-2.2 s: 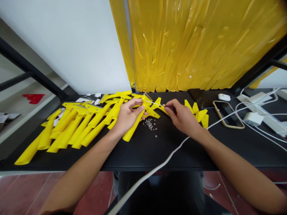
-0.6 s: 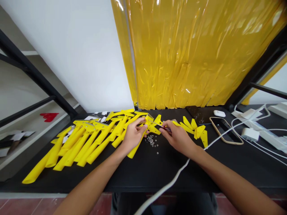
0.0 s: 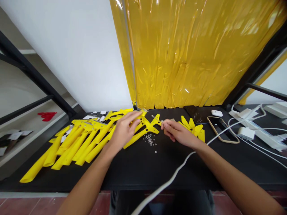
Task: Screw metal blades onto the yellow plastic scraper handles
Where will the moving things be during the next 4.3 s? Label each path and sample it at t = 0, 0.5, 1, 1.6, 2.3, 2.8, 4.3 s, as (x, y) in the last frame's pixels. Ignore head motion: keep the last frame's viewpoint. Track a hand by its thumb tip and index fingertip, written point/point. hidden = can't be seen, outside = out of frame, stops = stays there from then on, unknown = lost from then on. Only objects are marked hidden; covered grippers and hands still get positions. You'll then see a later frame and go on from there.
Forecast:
small screwdriver: (163, 125) (180, 121) (173, 125) (170, 123) (173, 123) (174, 121) (159, 131)
yellow scraper with blade: (129, 124) (92, 128) (89, 132) hidden hidden hidden hidden
yellow scraper handle: (166, 128) (166, 128) (169, 127) (148, 131) (137, 138) (135, 145) (135, 148)
metal blade: hidden hidden hidden hidden (165, 125) (161, 118) (151, 130)
left hand: (139, 120)/(143, 113) (100, 121)/(99, 116) (107, 116)/(101, 110) (144, 119)/(145, 123) (147, 130)/(146, 131) (148, 135)/(149, 134) (152, 129)/(147, 136)
right hand: (165, 123)/(165, 130) (174, 123)/(179, 124) (170, 129)/(174, 129) (164, 125)/(165, 130) (171, 130)/(176, 129) (164, 125)/(168, 126) (154, 136)/(155, 139)

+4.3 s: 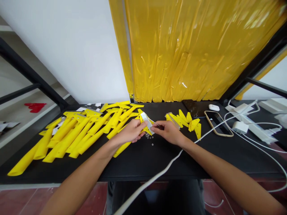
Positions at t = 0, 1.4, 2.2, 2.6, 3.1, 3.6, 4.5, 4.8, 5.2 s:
small screwdriver: (156, 124) (168, 114) (158, 123) (157, 124) (159, 128) (156, 133) (154, 121) (154, 120) (159, 122)
yellow scraper handle: (130, 140) (129, 138) (130, 140) (130, 141) (125, 135) (124, 135) (133, 147) (133, 146) (133, 143)
metal blade: (148, 122) (148, 123) (148, 121) (150, 120) (142, 116) (143, 116) (150, 123) (153, 125) (154, 127)
yellow plastic clamp plate: (175, 119) (153, 120) (149, 125) (147, 123) (139, 118) (139, 119) (150, 126) stops
left hand: (149, 122)/(144, 129) (149, 123)/(143, 130) (147, 124)/(145, 129) (152, 127)/(146, 131) (142, 120)/(137, 126) (142, 120)/(138, 127) (155, 131)/(149, 140) (155, 131)/(150, 139) (153, 129)/(148, 136)
right hand: (150, 129)/(152, 132) (159, 117)/(163, 119) (150, 127)/(156, 130) (149, 129)/(155, 131) (154, 133)/(154, 133) (153, 136)/(153, 138) (151, 125)/(150, 127) (151, 125)/(150, 124) (151, 123)/(151, 126)

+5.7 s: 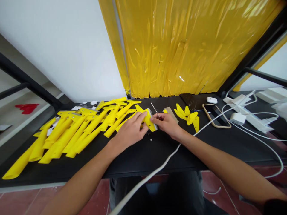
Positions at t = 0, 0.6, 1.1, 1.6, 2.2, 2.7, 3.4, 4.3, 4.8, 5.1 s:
small screwdriver: (158, 115) (154, 120) (151, 122) (151, 121) (160, 110) (154, 115) (156, 115) (154, 114) (157, 113) (158, 113)
yellow scraper handle: (134, 127) (123, 124) (122, 126) (122, 129) (125, 130) (131, 134) (131, 133) (127, 130) stops
metal blade: (152, 118) (135, 107) (134, 106) (133, 106) (138, 107) (143, 111) (144, 112) (132, 104) stops
yellow plastic clamp plate: (149, 121) (134, 111) (133, 110) (132, 109) (136, 110) (141, 114) (142, 115) (131, 108) stops
left hand: (145, 123)/(148, 112) (136, 115)/(134, 116) (136, 114)/(131, 123) (138, 113)/(136, 119) (142, 115)/(137, 122) (148, 119)/(145, 126) (148, 121)/(144, 127) (139, 110)/(138, 117) (138, 113)/(136, 120) (139, 113)/(137, 120)
right hand: (149, 118)/(151, 122) (149, 123)/(149, 121) (148, 124)/(147, 125) (148, 124)/(148, 126) (153, 114)/(153, 115) (150, 118)/(149, 119) (148, 118)/(151, 121) (156, 116)/(148, 113) (157, 114)/(151, 110) (157, 114)/(152, 109)

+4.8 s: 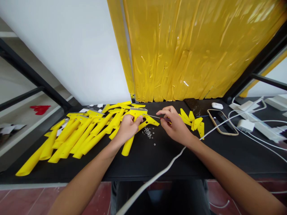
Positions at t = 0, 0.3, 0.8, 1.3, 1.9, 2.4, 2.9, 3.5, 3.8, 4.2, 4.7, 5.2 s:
small screwdriver: (161, 118) (162, 118) (163, 117) (161, 120) (161, 118) (161, 120) (161, 120) (161, 119) (162, 119) (160, 122) (160, 123) (157, 123)
yellow scraper handle: (131, 134) (132, 134) (132, 134) (132, 133) (130, 133) (130, 133) (130, 133) (129, 133) (129, 133) (129, 135) (130, 134) (127, 129)
left hand: (143, 117)/(141, 124) (144, 117)/(141, 124) (145, 118)/(139, 127) (143, 116)/(138, 126) (143, 117)/(135, 127) (143, 117)/(139, 127) (143, 117)/(140, 129) (143, 116)/(139, 128) (143, 116)/(140, 128) (144, 118)/(138, 128) (144, 117)/(138, 128) (141, 114)/(137, 116)
right hand: (162, 119)/(156, 115) (162, 119)/(157, 114) (162, 117)/(158, 114) (159, 120)/(160, 121) (160, 120)/(161, 120) (161, 119)/(162, 124) (159, 120)/(162, 122) (160, 119)/(161, 121) (159, 121)/(160, 121) (157, 123)/(161, 126) (157, 119)/(163, 130) (158, 127)/(156, 128)

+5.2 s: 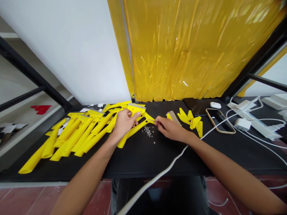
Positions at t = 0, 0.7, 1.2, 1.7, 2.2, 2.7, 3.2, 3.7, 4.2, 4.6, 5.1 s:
small screwdriver: (157, 122) (156, 126) (158, 121) (159, 121) (166, 113) (157, 125) (166, 115) (162, 116) (164, 116) (162, 117) (160, 120)
yellow scraper handle: (127, 128) (129, 130) (135, 137) (135, 130) (137, 130) (129, 129) (139, 136) (139, 135) (139, 135) (136, 136) (135, 136)
metal blade: (137, 106) (142, 111) (153, 117) (154, 118) (159, 119) (143, 107) (150, 111) (150, 111) (153, 114) (149, 114) (150, 115)
yellow plastic clamp plate: (136, 110) (141, 115) (150, 119) (151, 121) (155, 121) (140, 111) (149, 115) (148, 115) (149, 116) (147, 117) (147, 118)
left hand: (141, 113)/(137, 115) (142, 117)/(140, 118) (154, 127)/(152, 129) (153, 127)/(152, 128) (148, 124)/(152, 117) (142, 116)/(139, 121) (153, 122)/(150, 127) (153, 123)/(150, 127) (155, 123)/(150, 128) (153, 124)/(149, 130) (153, 126)/(149, 130)
right hand: (157, 125)/(155, 126) (154, 128)/(152, 129) (154, 124)/(149, 125) (152, 123)/(153, 122) (158, 113)/(159, 122) (153, 128)/(151, 128) (156, 118)/(155, 119) (153, 120)/(155, 118) (154, 121)/(155, 119) (154, 123)/(154, 123) (152, 126)/(153, 126)

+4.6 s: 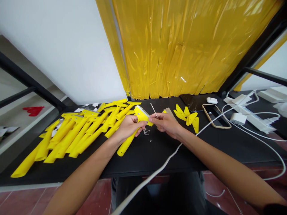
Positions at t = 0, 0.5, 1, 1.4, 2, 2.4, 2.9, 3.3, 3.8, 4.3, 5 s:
yellow scraper handle: (131, 136) (130, 136) (129, 136) (130, 135) (135, 126) (133, 127) (130, 134) (130, 134) (130, 135) (129, 135) (128, 131)
metal blade: (144, 112) (144, 113) (143, 113) (145, 114) (150, 111) (148, 115) (144, 111) (143, 111) (143, 111) (143, 110) (141, 110)
left hand: (148, 123)/(144, 128) (148, 124)/(144, 129) (148, 123)/(143, 129) (149, 124)/(145, 128) (146, 124)/(151, 119) (145, 122)/(147, 122) (144, 116)/(138, 118) (144, 117)/(138, 118) (144, 116)/(139, 118) (144, 115)/(140, 118) (138, 114)/(135, 115)
right hand: (148, 122)/(149, 121) (146, 125)/(148, 125) (146, 124)/(148, 124) (145, 124)/(149, 126) (150, 118)/(155, 121) (151, 114)/(152, 121) (153, 118)/(148, 118) (152, 119)/(147, 119) (152, 119)/(146, 120) (152, 119)/(146, 118) (155, 115)/(152, 111)

